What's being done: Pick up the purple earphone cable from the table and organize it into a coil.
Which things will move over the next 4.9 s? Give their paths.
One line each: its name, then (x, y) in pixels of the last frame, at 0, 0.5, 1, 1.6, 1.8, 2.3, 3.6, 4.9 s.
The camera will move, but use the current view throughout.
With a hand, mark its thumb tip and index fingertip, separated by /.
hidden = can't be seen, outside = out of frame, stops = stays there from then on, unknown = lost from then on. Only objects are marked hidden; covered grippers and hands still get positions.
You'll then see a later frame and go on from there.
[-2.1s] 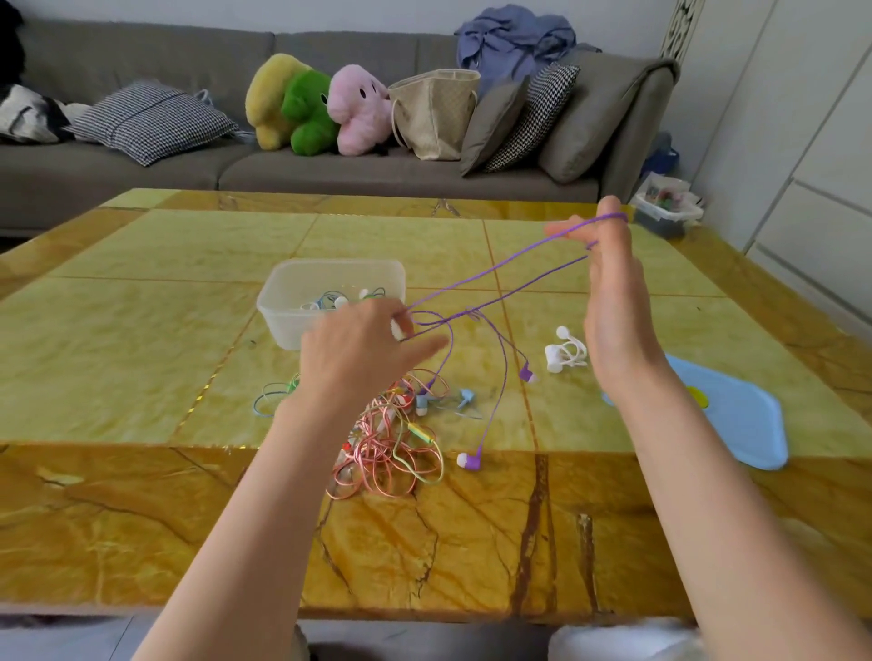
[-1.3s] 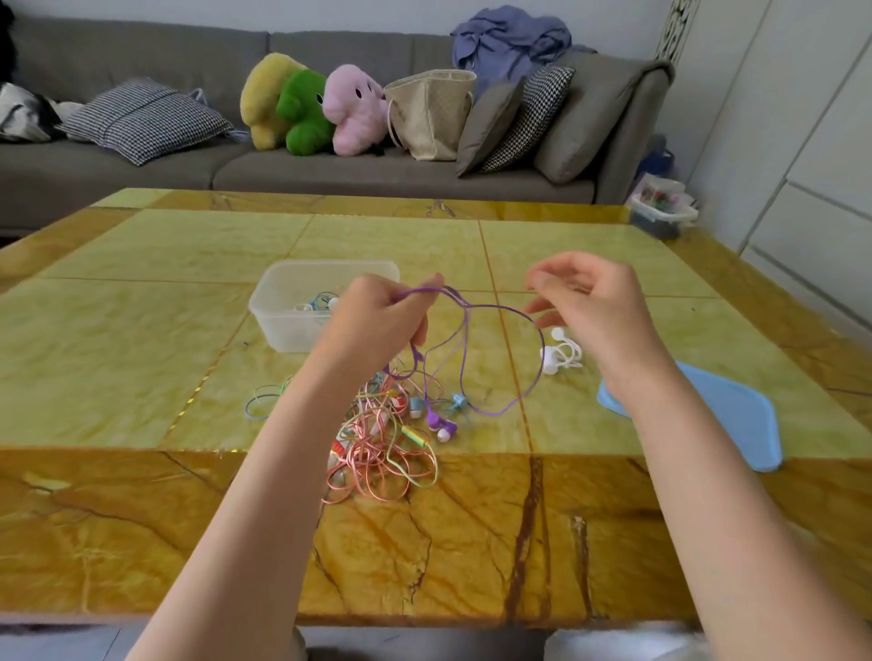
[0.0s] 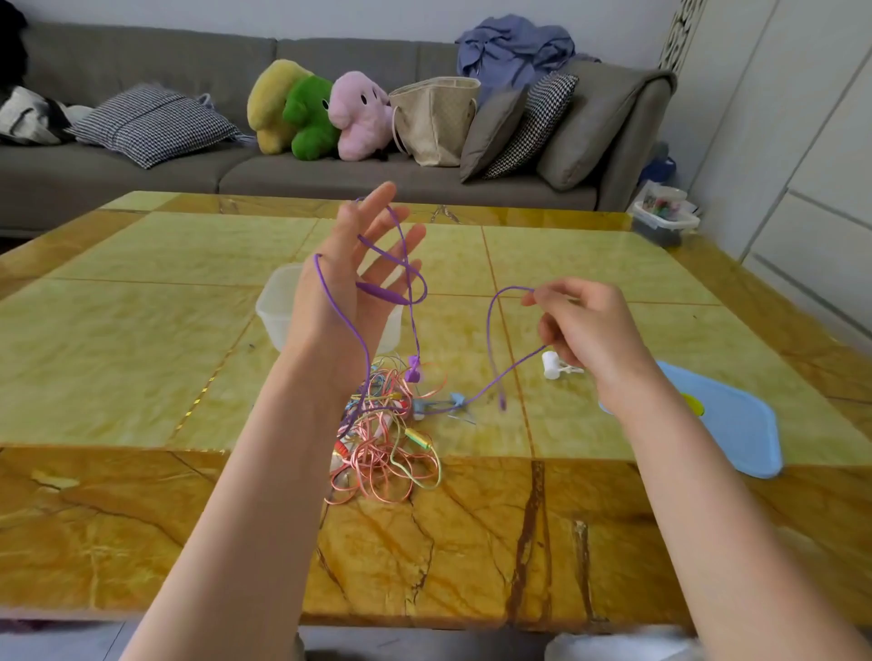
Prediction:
purple earphone cable: (402, 307) (442, 345) (454, 421) (474, 432) (464, 424) (457, 395) (454, 399) (486, 402)
left hand: (356, 203)/(399, 190) (438, 205)/(501, 206) (457, 368)/(470, 366) (517, 320)/(518, 309) (488, 308)/(498, 334) (436, 242)/(476, 244) (424, 251)/(452, 258) (488, 315)/(526, 335)
right hand: (541, 293)/(524, 305) (459, 317)/(455, 325) (567, 252)/(561, 240) (504, 320)/(492, 315) (498, 306)/(491, 298) (459, 320)/(451, 327) (471, 291)/(466, 307) (495, 304)/(493, 316)

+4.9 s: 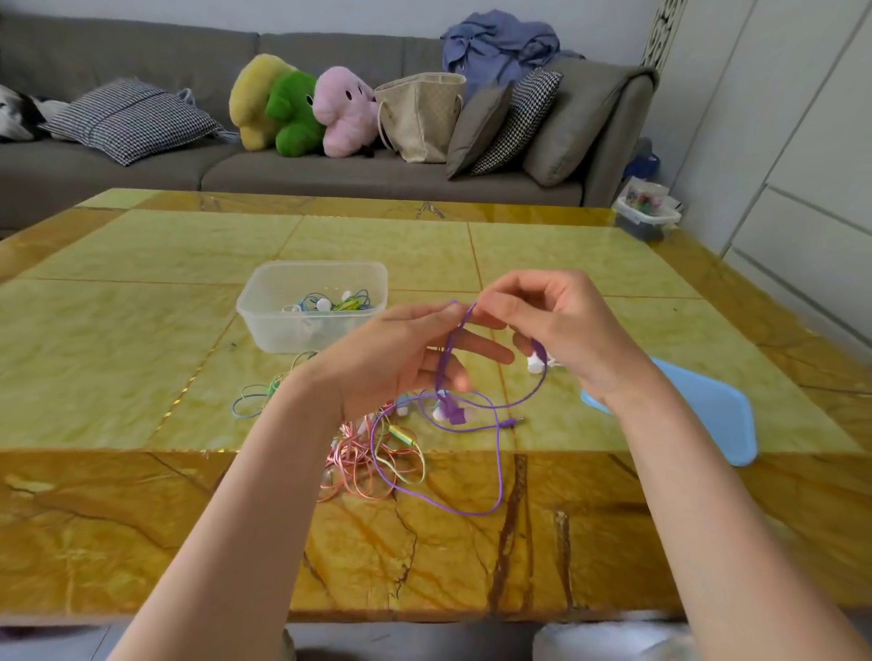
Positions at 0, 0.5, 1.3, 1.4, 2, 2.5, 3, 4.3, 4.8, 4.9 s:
purple earphone cable: (466, 395) (478, 383) (477, 361) (471, 351) (470, 350) (446, 345) (453, 366) (451, 374) (450, 320) (438, 314)
left hand: (467, 309)/(505, 328) (484, 277)/(549, 259) (478, 301)/(519, 307) (489, 317)/(529, 327) (480, 324)/(517, 344) (442, 263)/(477, 246) (471, 337)/(502, 356) (471, 334)/(508, 350) (448, 261)/(494, 243) (430, 256)/(464, 239)
right hand: (474, 298)/(472, 310) (487, 311)/(480, 331) (501, 262)/(489, 283) (529, 244)/(519, 270) (552, 231)/(531, 263) (445, 345)/(461, 377) (461, 303)/(468, 325) (482, 295)/(479, 295) (460, 338)/(449, 358) (448, 335)/(451, 368)

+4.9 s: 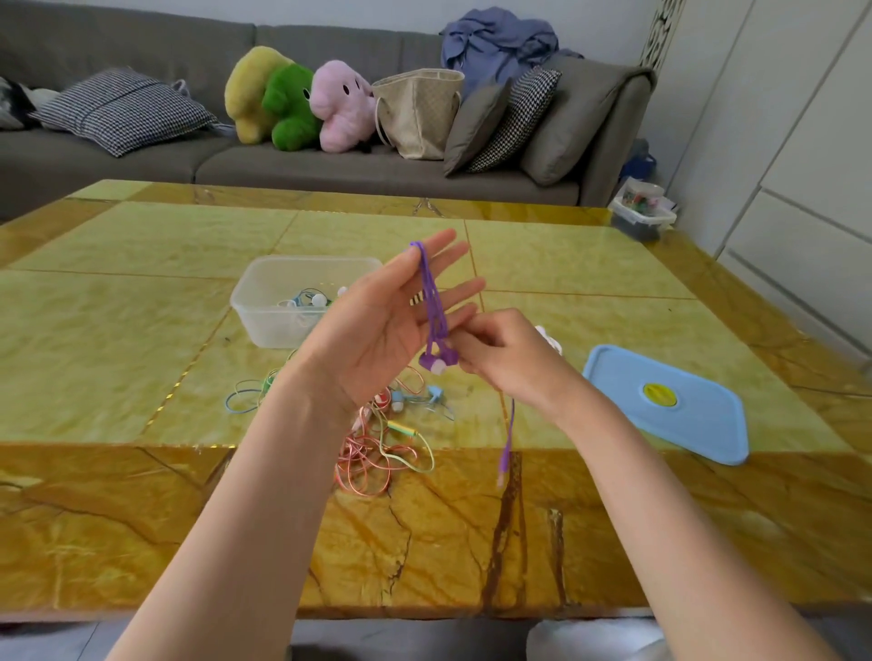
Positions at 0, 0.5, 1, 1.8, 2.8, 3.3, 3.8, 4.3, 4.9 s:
purple earphone cable: (435, 311) (451, 367) (464, 335) (449, 355) (473, 351) (483, 328) (483, 363) (496, 336) (471, 339)
white cable ties: (549, 341) (549, 341) (549, 341) (549, 341) (549, 341) (549, 341) (549, 341) (549, 341) (533, 355)
left hand: (428, 252)/(461, 236) (481, 322)/(516, 335) (479, 277)/(541, 266) (477, 306)/(528, 317) (477, 325)/(499, 363) (485, 327)/(493, 364) (487, 310)/(516, 328) (490, 330)/(501, 361) (467, 328)/(482, 351)
right hand: (444, 332)/(447, 365) (483, 298)/(491, 303) (485, 294)/(459, 303) (465, 334)/(440, 321) (489, 320)/(488, 318) (479, 325)/(469, 319) (486, 329)/(492, 329) (504, 305)/(498, 313) (547, 352)/(535, 358)

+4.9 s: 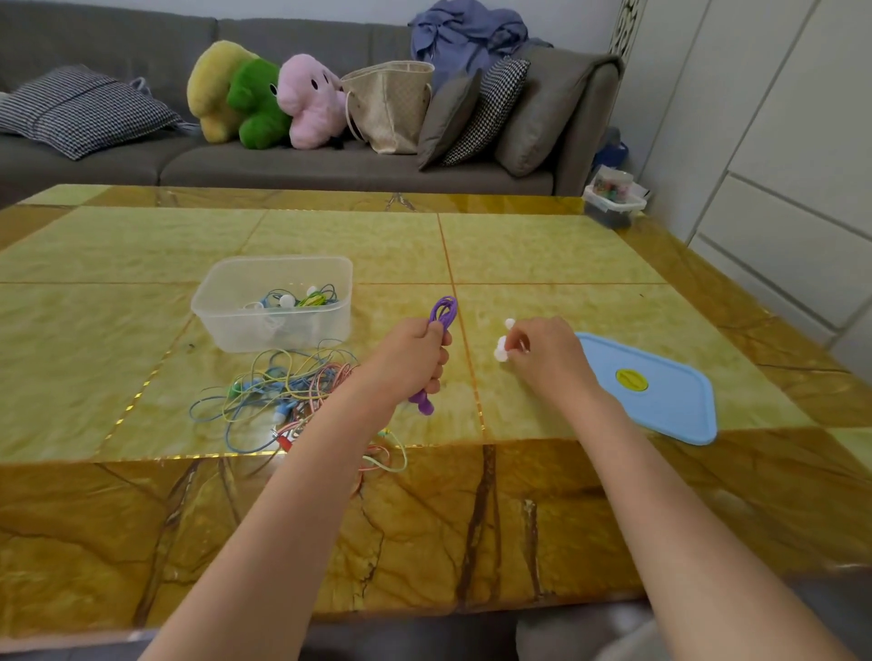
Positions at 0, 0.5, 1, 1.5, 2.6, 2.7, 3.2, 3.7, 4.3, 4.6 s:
purple earphone cable: (439, 334) (441, 322) (497, 327) (500, 337) (496, 337) (497, 338) (500, 342) (490, 339) (472, 341) (467, 343)
white cable ties: (504, 346) (498, 365) (508, 376) (515, 380) (511, 395) (511, 394) (515, 395) (507, 384) (487, 375) (498, 353)
left hand: (435, 323)/(450, 345) (434, 318)/(452, 338) (489, 329)/(500, 354) (493, 345)/(493, 362) (486, 340)/(481, 356) (486, 340)/(482, 358) (490, 346)/(485, 360) (478, 340)/(479, 358) (457, 340)/(472, 366) (458, 340)/(475, 359)
right hand: (519, 343)/(508, 350) (539, 319)/(515, 318) (521, 373)/(515, 375) (533, 354)/(527, 359) (513, 374)/(500, 375) (514, 374)/(505, 377) (518, 359)/(515, 354) (533, 376)/(539, 386) (493, 364)/(490, 344) (502, 360)/(498, 328)

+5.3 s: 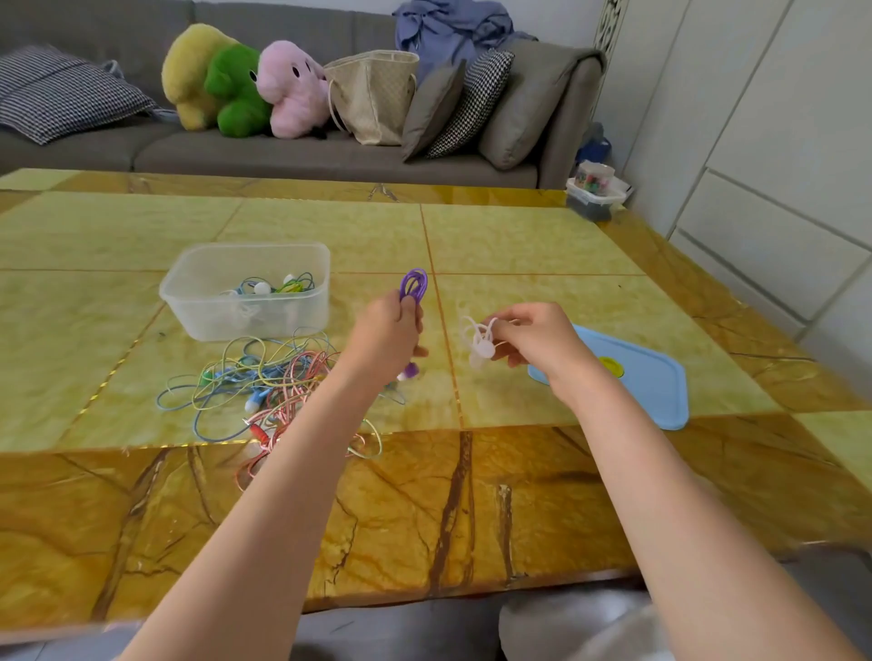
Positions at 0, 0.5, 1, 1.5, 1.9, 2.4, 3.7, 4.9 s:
purple earphone cable: (411, 297) (441, 310) (444, 319) (433, 314) (439, 324) (442, 321) (443, 303) (449, 307)
white cable ties: (481, 339) (481, 322) (487, 315) (491, 325) (492, 337) (489, 361) (483, 349) (476, 341)
left hand: (403, 294)/(420, 321) (475, 320)/(461, 330) (470, 321)/(455, 339) (456, 320)/(442, 339) (457, 329)/(442, 346) (461, 326)/(458, 342) (468, 307)/(472, 321) (473, 316)/(468, 328)
right hand: (494, 326)/(483, 328) (489, 316)/(484, 321) (468, 331)/(471, 320) (492, 341)/(492, 332) (502, 337)/(502, 336) (470, 336)/(472, 335) (478, 333)/(474, 343) (476, 328)/(481, 330)

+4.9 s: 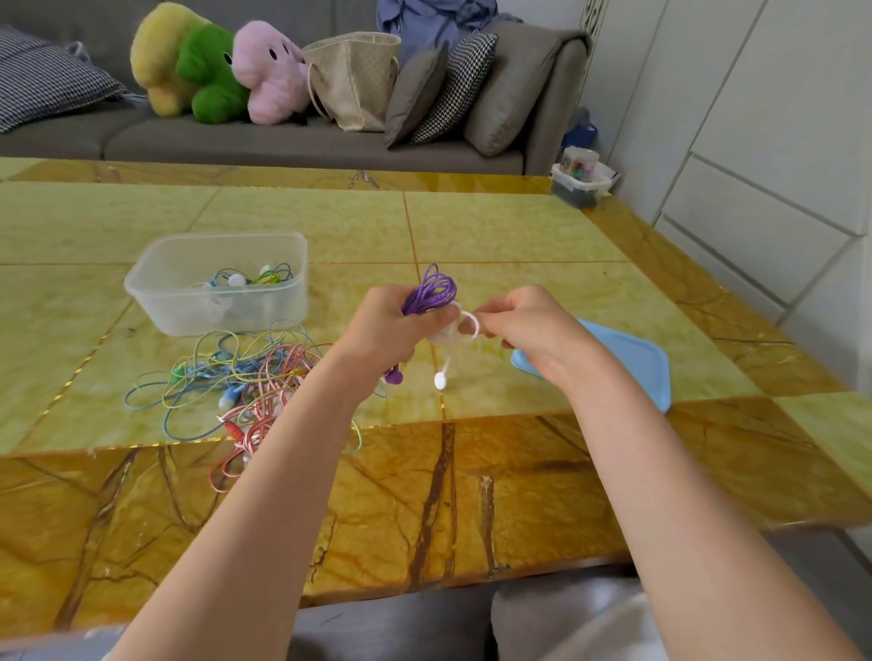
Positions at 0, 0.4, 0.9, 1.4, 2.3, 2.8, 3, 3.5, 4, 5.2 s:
purple earphone cable: (428, 297) (381, 273) (410, 286) (416, 299) (392, 283) (430, 295) (413, 291) (395, 289) (344, 279) (347, 258)
white cable ties: (456, 331) (463, 314) (433, 360) (457, 358) (469, 325) (473, 311) (461, 311) (463, 312) (453, 314) (460, 354)
left hand: (452, 306)/(448, 318) (414, 274)/(414, 275) (439, 297)/(426, 311) (436, 309)/(420, 327) (412, 283)/(392, 314) (469, 302)/(444, 321) (448, 288)/(420, 319) (426, 289)/(409, 314) (359, 274)/(371, 289) (371, 233)/(369, 256)
right hand: (456, 317)/(462, 320) (464, 305)/(495, 337) (445, 307)/(440, 287) (460, 310)/(451, 326) (498, 265)/(497, 299) (496, 254)/(490, 284) (445, 292)/(440, 293) (458, 316)/(448, 296) (473, 331)/(466, 307) (438, 340)/(431, 329)

